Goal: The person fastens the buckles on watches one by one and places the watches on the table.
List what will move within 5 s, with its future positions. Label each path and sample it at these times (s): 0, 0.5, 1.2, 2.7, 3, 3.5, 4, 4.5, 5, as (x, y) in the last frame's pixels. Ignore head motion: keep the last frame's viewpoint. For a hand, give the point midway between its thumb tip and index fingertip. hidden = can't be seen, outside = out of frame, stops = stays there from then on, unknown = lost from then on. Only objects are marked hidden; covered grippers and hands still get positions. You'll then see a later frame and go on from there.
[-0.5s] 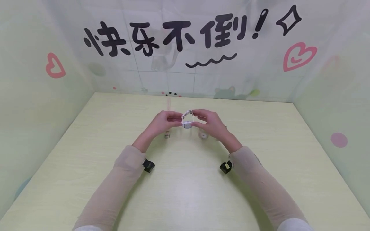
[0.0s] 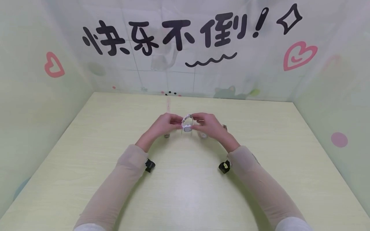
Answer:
pink watch with round face: (168, 111) (168, 111) (168, 111) (168, 111) (168, 117) (178, 120) (179, 120) (181, 115) (184, 112)
left hand: (179, 123) (179, 127) (178, 128) (161, 129) (161, 131) (164, 131) (165, 127) (169, 117) (172, 111)

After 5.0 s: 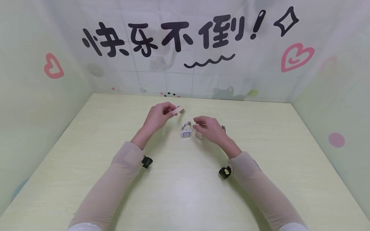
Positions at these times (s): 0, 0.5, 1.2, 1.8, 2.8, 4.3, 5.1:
pink watch with round face: (180, 110) (185, 109) (189, 108) (197, 114) (198, 117) (193, 119) (188, 119)
left hand: (171, 112) (174, 108) (179, 110) (181, 120) (174, 116) (171, 110) (174, 112)
right hand: (188, 123) (184, 119) (188, 111) (199, 107) (204, 104) (195, 111) (184, 117)

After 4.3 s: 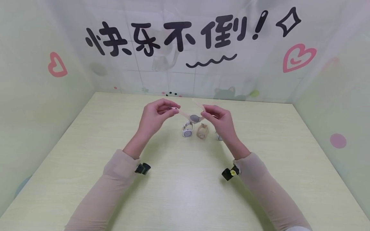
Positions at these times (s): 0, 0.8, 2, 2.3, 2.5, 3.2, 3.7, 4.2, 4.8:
left hand: (173, 109) (176, 111) (178, 111) (178, 112) (179, 113) (182, 114) (183, 115) (181, 114) (178, 112)
right hand: (197, 110) (186, 117) stops

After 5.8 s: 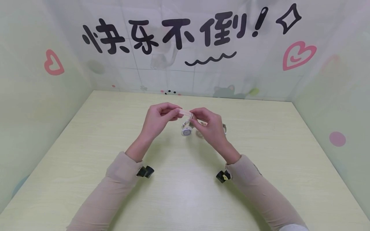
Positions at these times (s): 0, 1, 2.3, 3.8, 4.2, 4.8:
left hand: (175, 110) (173, 109) (185, 120) (189, 128) (187, 123) (187, 122)
right hand: (185, 117) (186, 117) (187, 116) (190, 114) stops

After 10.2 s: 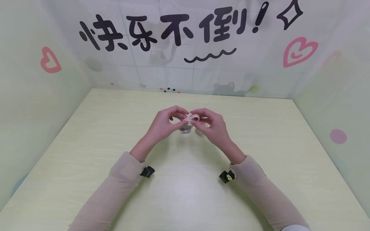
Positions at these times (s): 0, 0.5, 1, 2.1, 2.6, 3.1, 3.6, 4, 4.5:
pink watch with round face: (189, 121) (189, 124) (190, 122) (190, 124) (189, 120) (188, 124) (186, 126) (183, 120) (179, 117)
left hand: (183, 118) (183, 121) (182, 122) (182, 124) (181, 118) (182, 120) (180, 124) (175, 117) (169, 113)

